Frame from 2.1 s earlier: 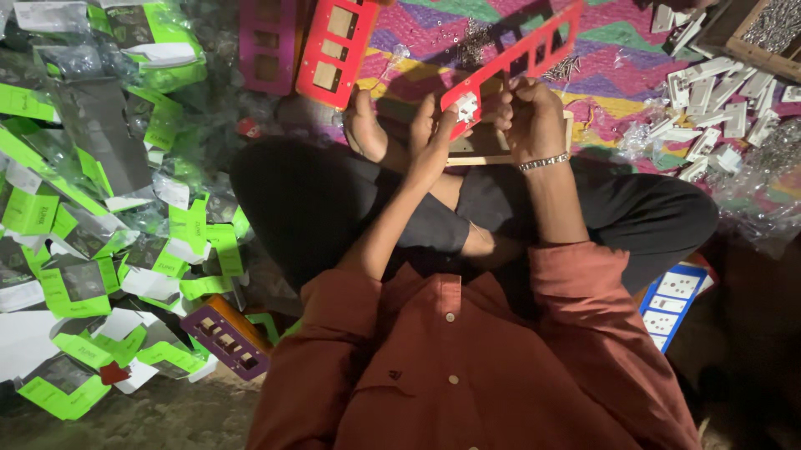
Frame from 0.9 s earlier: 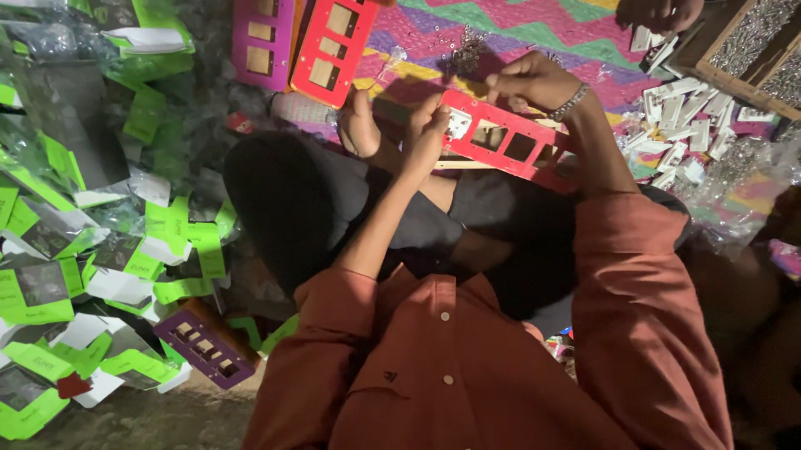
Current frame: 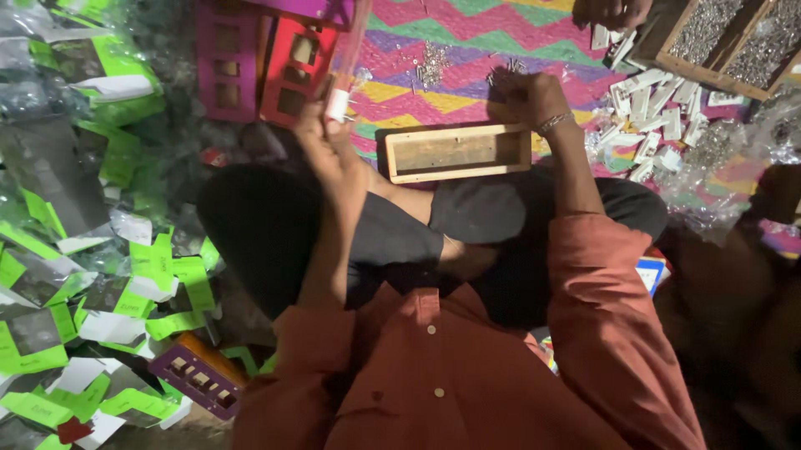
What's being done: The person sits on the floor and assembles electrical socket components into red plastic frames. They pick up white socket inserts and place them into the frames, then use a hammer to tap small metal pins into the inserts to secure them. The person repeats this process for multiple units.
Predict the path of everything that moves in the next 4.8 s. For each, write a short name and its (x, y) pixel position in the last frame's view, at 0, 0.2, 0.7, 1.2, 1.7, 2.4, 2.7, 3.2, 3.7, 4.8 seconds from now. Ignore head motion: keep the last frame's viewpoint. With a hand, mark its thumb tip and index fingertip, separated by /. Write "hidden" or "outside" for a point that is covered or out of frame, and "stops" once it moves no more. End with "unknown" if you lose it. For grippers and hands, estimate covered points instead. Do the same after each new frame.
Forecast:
long red plastic switchboard frame: (350, 44) (386, 50) (431, 57) (404, 73) (400, 72) (400, 73) (401, 72) (403, 71) (411, 70) (372, 72)
white socket insert: (337, 104) (374, 108) (433, 125) (424, 148) (416, 138) (415, 135) (416, 136) (416, 136) (417, 137) (400, 131)
left hand: (330, 122)/(318, 100) (364, 122)/(359, 97) (423, 146)/(442, 128) (433, 143)/(411, 104) (425, 133)/(400, 104) (426, 131)/(401, 99) (429, 132)/(402, 99) (425, 132)/(402, 102) (429, 135)/(405, 103) (388, 135)/(385, 106)
right hand: (497, 100)/(496, 87) (501, 93)/(500, 83) (478, 87)/(457, 93) (438, 117)/(436, 127) (483, 73)/(484, 60) (445, 138)/(444, 128) (447, 139)/(445, 130) (438, 143)/(438, 133) (431, 140)/(438, 124) (439, 56)/(436, 52)

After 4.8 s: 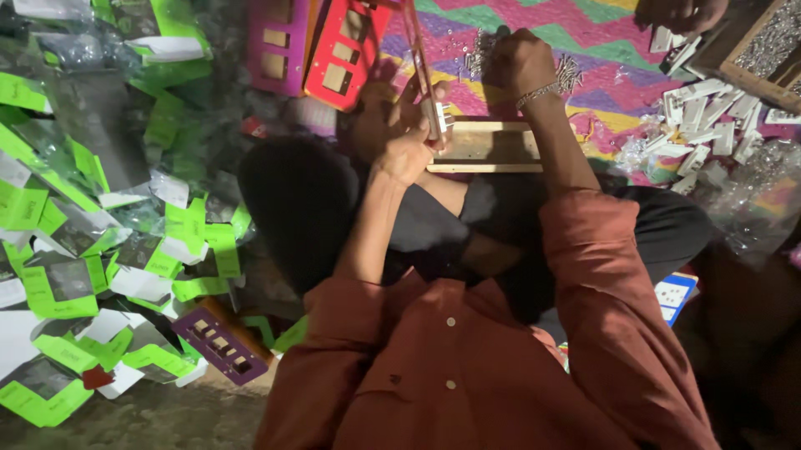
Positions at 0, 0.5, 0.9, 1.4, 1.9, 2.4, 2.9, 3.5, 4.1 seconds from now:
long red plastic switchboard frame: (419, 56) (430, 51) (439, 63) (440, 66) (445, 70) stops
white socket insert: (441, 119) (438, 120) (446, 130) (442, 134) (442, 138) (447, 142) (448, 145) (451, 143) (449, 138)
left hand: (428, 122)/(428, 92) (433, 119)/(431, 76) (438, 134)/(439, 82) (437, 139)/(433, 88) (438, 141)/(439, 91) (442, 143)/(443, 90) stops
right hand: (487, 46)/(485, 41) (501, 44)/(501, 41) (467, 131)/(469, 125) (460, 140)/(459, 132) (457, 141)/(459, 136) (467, 129)/(463, 124) (469, 129)/(466, 136) (472, 133)/(467, 130) (475, 140)/(465, 126)

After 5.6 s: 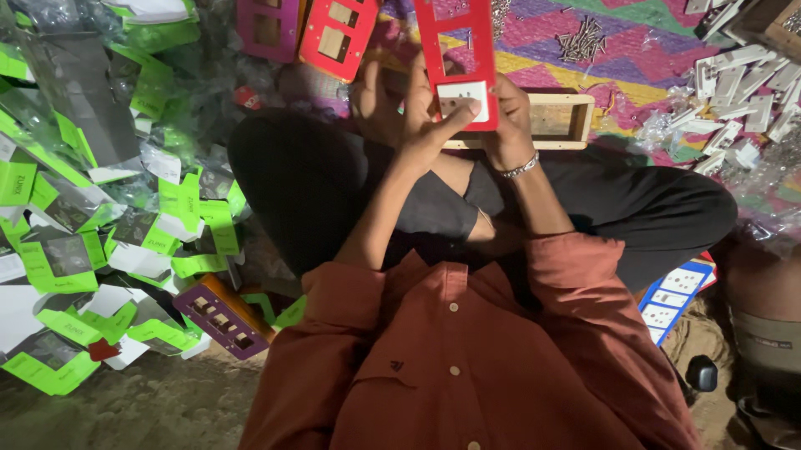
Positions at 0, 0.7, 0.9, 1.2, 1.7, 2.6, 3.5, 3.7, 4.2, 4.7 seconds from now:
long red plastic switchboard frame: (454, 31) (455, 52) (455, 50) (431, 18) (442, 23) (448, 31) (470, 36) (473, 36) (433, 25) (428, 9)
white socket insert: (462, 101) (455, 118) (451, 119) (449, 85) (454, 90) (459, 86) (463, 87) (465, 87) (445, 88) (436, 89)
left hand: (474, 109)/(442, 47) (442, 126)/(451, 72) (446, 121)/(447, 67) (457, 92)/(424, 37) (465, 93)/(423, 49) (466, 92)/(428, 42) (466, 96)/(444, 56) (468, 97)/(449, 57) (453, 87)/(426, 36) (446, 89)/(426, 45)
right hand: (482, 101)/(472, 84) (469, 116)/(467, 107) (476, 105)/(469, 108) (476, 98)/(475, 79) (479, 93)/(477, 70) (487, 85)/(487, 70) (481, 89)/(487, 78) (484, 88)/(489, 77) (484, 89)/(469, 78) (469, 97)/(462, 78)

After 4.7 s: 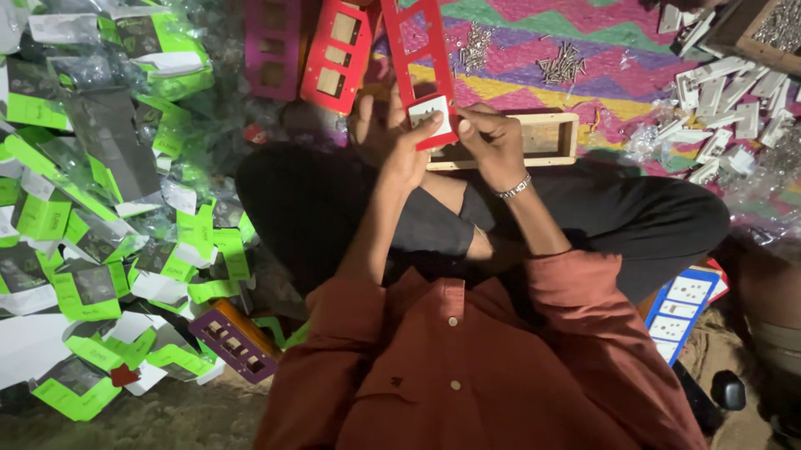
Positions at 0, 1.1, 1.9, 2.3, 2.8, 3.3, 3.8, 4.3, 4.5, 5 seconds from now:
long red plastic switchboard frame: (416, 48) (465, 74) (454, 74) (441, 67) (433, 57) (459, 56) (432, 48) (415, 35) (421, 26) (411, 29)
white socket insert: (429, 117) (439, 134) (438, 129) (437, 127) (438, 130) (441, 121) (429, 117) stops
left hand: (438, 116)/(418, 79) (430, 132)/(447, 110) (432, 127)/(444, 102) (434, 126)/(434, 86) (446, 130)/(422, 76) (453, 127)/(427, 73) (440, 123)/(419, 76) (435, 120)/(413, 74) stops
right hand: (458, 123)/(452, 106) (455, 140)/(453, 134) (456, 140)/(458, 125) (465, 117)/(458, 117) (459, 122)/(450, 115) (458, 133)/(455, 111) (447, 128)/(445, 108) (445, 127)/(443, 101) (447, 123)/(444, 98) (443, 121)/(436, 98)

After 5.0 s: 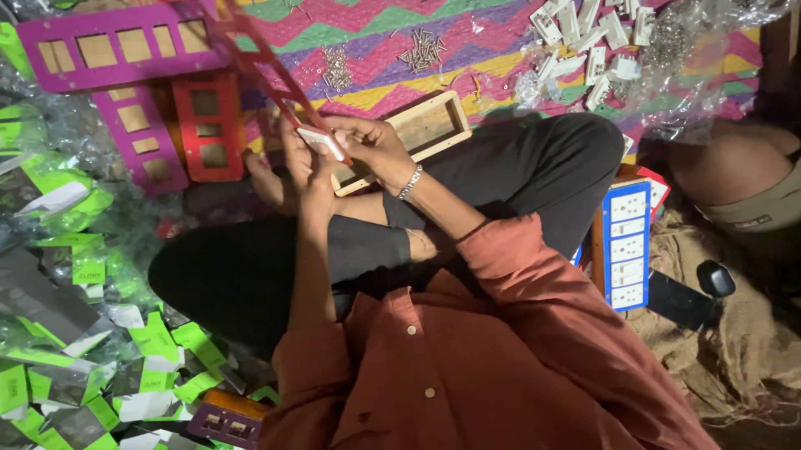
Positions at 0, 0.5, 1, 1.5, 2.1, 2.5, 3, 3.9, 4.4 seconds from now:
long red plastic switchboard frame: (269, 72) (271, 61) (285, 58) (280, 56) (296, 68) (303, 81) (318, 80) (309, 86) (309, 83)
left hand: (328, 143)/(290, 110) (328, 149)/(284, 111) (328, 155)/(308, 132) (326, 153)/(285, 131) (329, 146)/(296, 122) (334, 137)/(298, 118) (341, 139)/(313, 126) (330, 133)/(307, 117) (331, 129)/(307, 113)
right hand: (337, 143)/(324, 123) (337, 140)/(341, 155) (341, 147)/(340, 156) (341, 149)/(343, 161) (352, 148)/(343, 147) (346, 142)/(343, 142) (345, 135)/(339, 131) (415, 45)/(420, 28) (421, 33)/(427, 28)

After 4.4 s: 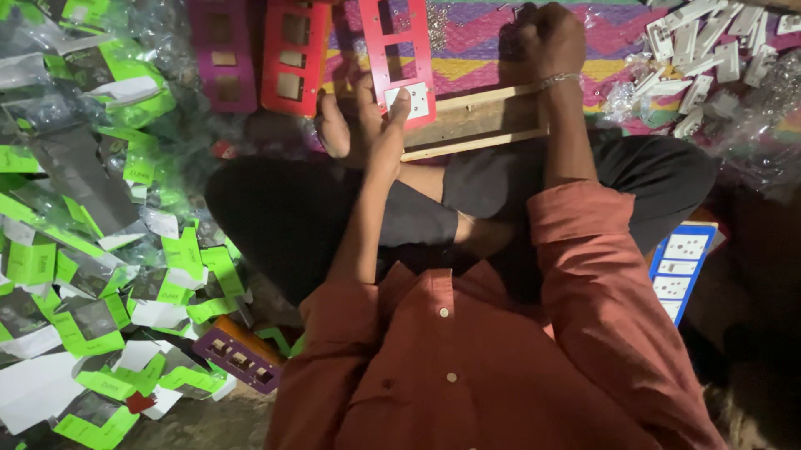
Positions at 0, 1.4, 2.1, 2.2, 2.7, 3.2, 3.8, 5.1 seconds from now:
long red plastic switchboard frame: (397, 37) (402, 39) (385, 48) (386, 43) (387, 44) (394, 32) (394, 36) (398, 1)
white socket insert: (407, 101) (410, 98) (416, 107) (415, 108) (412, 105) (418, 103) (421, 100) (429, 92)
left hand: (406, 91)/(385, 68) (421, 95)/(391, 66) (410, 111)/(391, 61) (410, 114)/(397, 65) (399, 123)/(406, 60) (408, 107)/(405, 57) (412, 105)/(403, 54) (424, 89)/(420, 48)
right hand: (522, 14)/(530, 10) (425, 89)/(430, 92) (440, 42)/(442, 40) (435, 41)/(438, 38) (464, 76)/(456, 16) (463, 41)/(459, 18) (461, 56)/(452, 27) (460, 47)/(461, 37)

